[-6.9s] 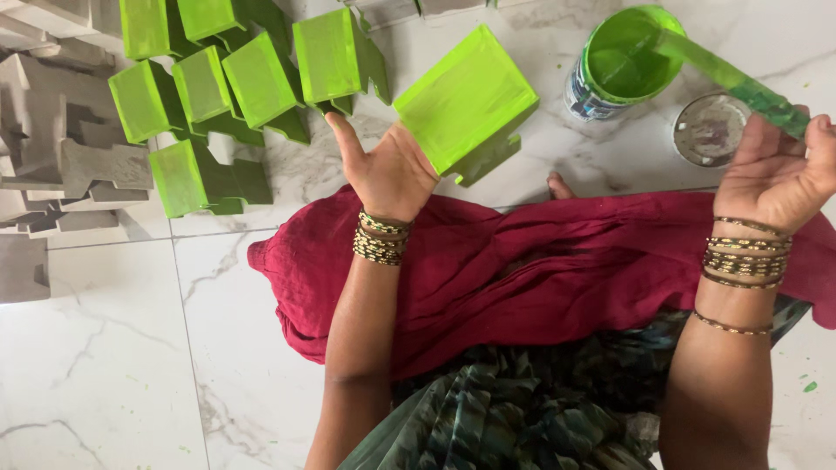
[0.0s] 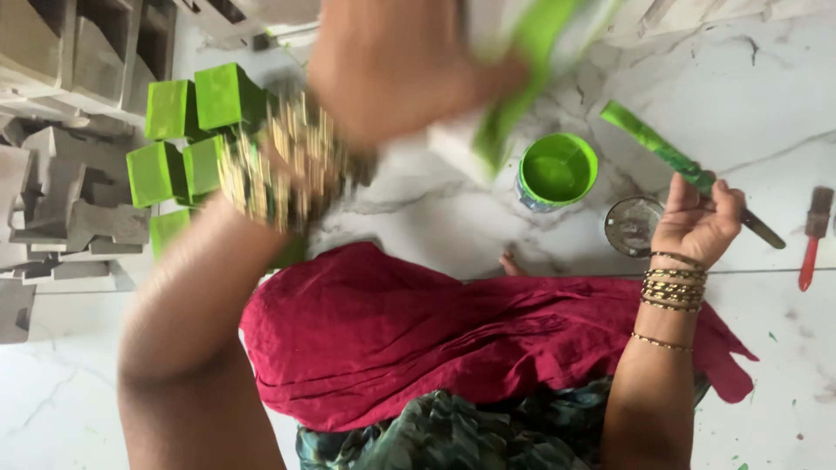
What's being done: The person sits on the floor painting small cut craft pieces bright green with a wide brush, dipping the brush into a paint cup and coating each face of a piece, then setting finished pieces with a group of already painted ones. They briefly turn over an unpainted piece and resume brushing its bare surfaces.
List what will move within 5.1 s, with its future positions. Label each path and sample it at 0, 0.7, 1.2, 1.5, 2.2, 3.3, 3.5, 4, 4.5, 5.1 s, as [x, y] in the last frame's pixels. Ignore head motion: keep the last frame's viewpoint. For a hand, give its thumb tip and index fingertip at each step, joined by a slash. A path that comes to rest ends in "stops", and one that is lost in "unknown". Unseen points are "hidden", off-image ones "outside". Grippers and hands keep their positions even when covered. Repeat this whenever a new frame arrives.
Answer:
long green-stained paintbrush: [690, 171] [692, 174] [652, 181] [582, 180] [599, 175] [612, 174] stops
white craft box with green interior: [516, 78] [433, 169] [420, 153] [429, 165] [409, 153] [442, 154] [435, 145] [423, 165] [405, 167] [405, 167]
white notched craft piece with green edges: hidden [450, 197] [438, 223] stops
red cloth: [470, 333] [470, 333] [470, 333] [470, 333] [470, 333] [470, 333] [470, 333] [460, 329] [396, 338] [405, 354]
left hand: [491, 102]/outside [442, 216]/[416, 144] [446, 202]/[398, 131] [438, 174]/[411, 154] [417, 148]/[407, 159] [459, 156]/[436, 143] [454, 125]/[437, 118] [444, 132]/[416, 118] [467, 261]/[548, 254] [467, 209]/[507, 249]
right hand: [732, 170]/[731, 179] [735, 171]/[734, 185] [635, 157]/[667, 166] [570, 174]/[584, 166] [578, 161]/[598, 157] [635, 197]/[721, 174] [590, 306]/[625, 264] [593, 310]/[605, 307] [527, 311]/[548, 283] [556, 347]/[548, 313]

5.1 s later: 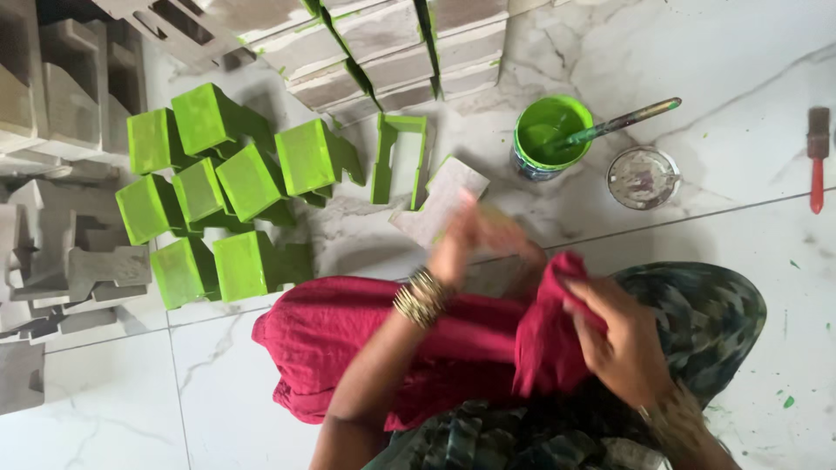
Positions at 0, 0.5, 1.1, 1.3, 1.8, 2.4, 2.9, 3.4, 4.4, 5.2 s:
long green-stained paintbrush: [614, 125] [614, 125] [614, 125] [614, 125] [614, 125] [614, 125] [614, 125] [611, 128] [586, 140] [586, 140]
white craft box with green interior: [400, 161] [404, 153] [435, 116] [421, 121] [388, 136] [396, 141] [395, 151] [412, 146] [410, 145] [421, 142]
red cloth: [438, 339] [422, 346] [417, 350] [412, 353] [403, 362] [413, 345] [417, 339] [425, 314] [416, 313] [510, 353]
left hand: [468, 191]/[515, 225] [403, 74]/[422, 98] [428, 101]/[430, 110] [390, 112]/[399, 120] [347, 142]/[360, 139] [338, 161]/[366, 175] [337, 169]/[357, 173] [351, 161]/[376, 176] [350, 164]/[376, 168] [353, 148]/[403, 137]
right hand: [584, 312]/[569, 279] [477, 350]/[485, 335] [458, 330]/[460, 328] [452, 295]/[462, 262] [452, 332]/[476, 282] [465, 339]/[474, 318] [456, 330]/[468, 315] [586, 148]/[627, 107] [515, 264]/[513, 242] [635, 221]/[661, 169]

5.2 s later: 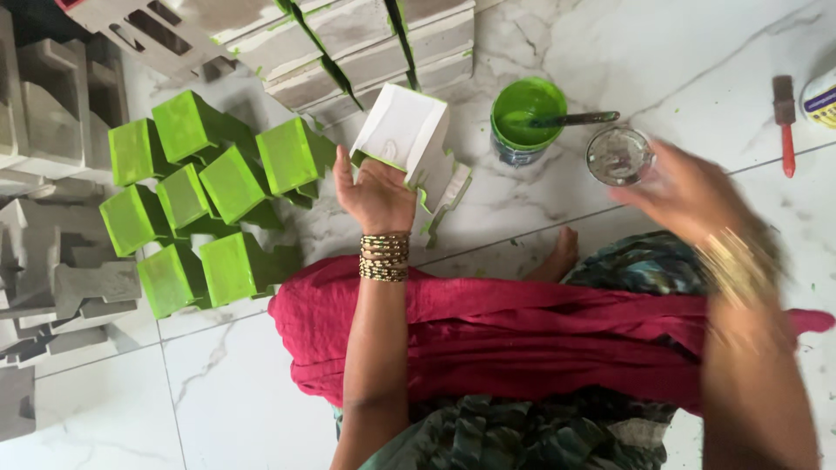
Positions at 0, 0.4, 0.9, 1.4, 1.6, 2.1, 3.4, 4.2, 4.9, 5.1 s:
long green-stained paintbrush: [564, 120] [559, 107] [561, 111] [564, 66] [560, 68] [542, 53] [605, 69] [666, 59] [666, 74] [669, 31]
white craft box with green interior: [401, 133] [388, 137] [409, 138] [392, 141] [395, 151] [380, 158] [398, 159] [403, 160] [432, 144] [443, 132]
left hand: [336, 146]/[384, 132] [321, 159]/[365, 179] [346, 150]/[394, 161] [326, 161]/[365, 183] [329, 165]/[366, 191] [311, 177]/[354, 199] [334, 170]/[376, 192] [339, 173]/[379, 197] [340, 152]/[419, 130] [356, 142]/[433, 114]
right hand: [617, 199]/[639, 147] [542, 117]/[550, 105] [559, 120]/[556, 108] [566, 81]/[556, 69] [564, 75]/[553, 65] [532, 55]/[531, 49] [608, 73]/[622, 56] [659, 58]/[694, 46] [708, 71]/[734, 55] [714, 29]/[742, 2]

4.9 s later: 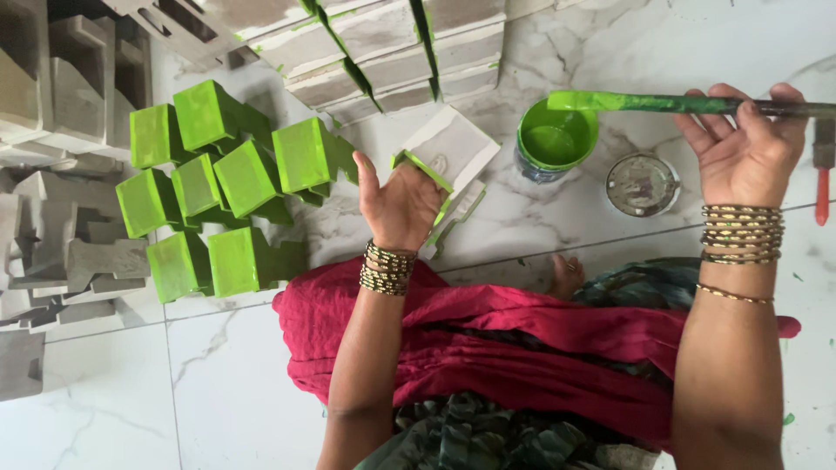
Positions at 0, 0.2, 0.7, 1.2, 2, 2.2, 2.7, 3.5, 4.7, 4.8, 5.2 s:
long green-stained paintbrush: [699, 104] [707, 62] [685, 87] [649, 105] [693, 100] [677, 100] [695, 101] [675, 103] [707, 95] [695, 96] [671, 97]
white craft box with green interior: [447, 154] [459, 144] [459, 153] [482, 141] [509, 116] [510, 113] [505, 115] [504, 116] [501, 143] [504, 145] [510, 156]
left hand: [353, 155]/[435, 139] [370, 147]/[452, 124] [374, 145]/[458, 130] [406, 128]/[492, 122] [431, 93]/[514, 90] [432, 91]/[516, 90] [422, 93]/[513, 92] [415, 91]/[510, 92] [402, 121]/[499, 117] [405, 121]/[503, 119] [416, 128]/[512, 129]
right hand: [744, 104]/[775, 90] [757, 63]/[791, 36] [741, 71]/[746, 72] [708, 83]/[706, 75] [763, 83]/[765, 76] [734, 87]/[739, 79] [779, 91]/[784, 80] [742, 86]/[757, 79] [788, 87]/[804, 68] [784, 83]/[794, 73] [734, 79]/[750, 69]

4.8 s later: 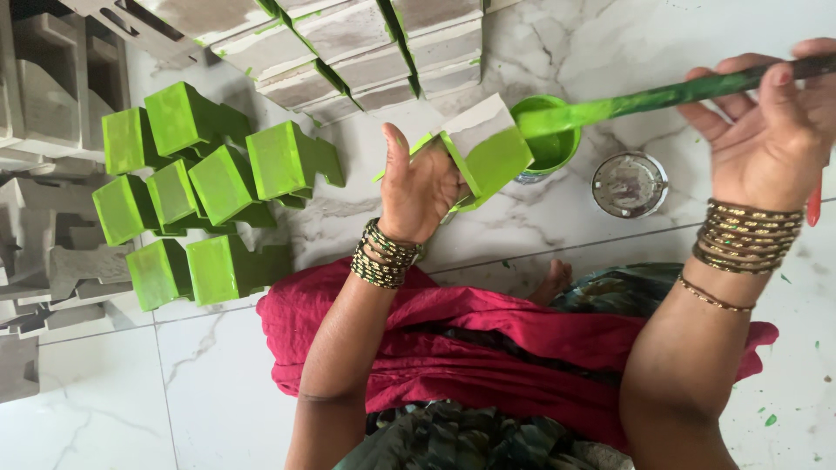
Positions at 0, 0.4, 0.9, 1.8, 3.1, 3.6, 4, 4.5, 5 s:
long green-stained paintbrush: [686, 91] [659, 94] [650, 97] [654, 98] [660, 94] [662, 93] [672, 96] stops
white craft box with green interior: [485, 148] [491, 159] [490, 165] [499, 178] [492, 180] [484, 176] [478, 166] [473, 162] [471, 154]
left hand: [380, 126]/[485, 119] [391, 134]/[495, 130] [400, 151]/[493, 151] [407, 154]/[503, 148] [400, 153]/[495, 145] [374, 141]/[488, 143] [364, 140]/[482, 141] [357, 141]/[474, 141] [352, 143]/[465, 136]
right hand: [777, 79]/[788, 68] [724, 77]/[742, 65] [713, 85]/[726, 73] [725, 85]/[742, 75] [710, 83]/[731, 68] [716, 85]/[732, 73] [740, 83]/[753, 74] [734, 83]/[756, 73] [734, 88]/[752, 75]

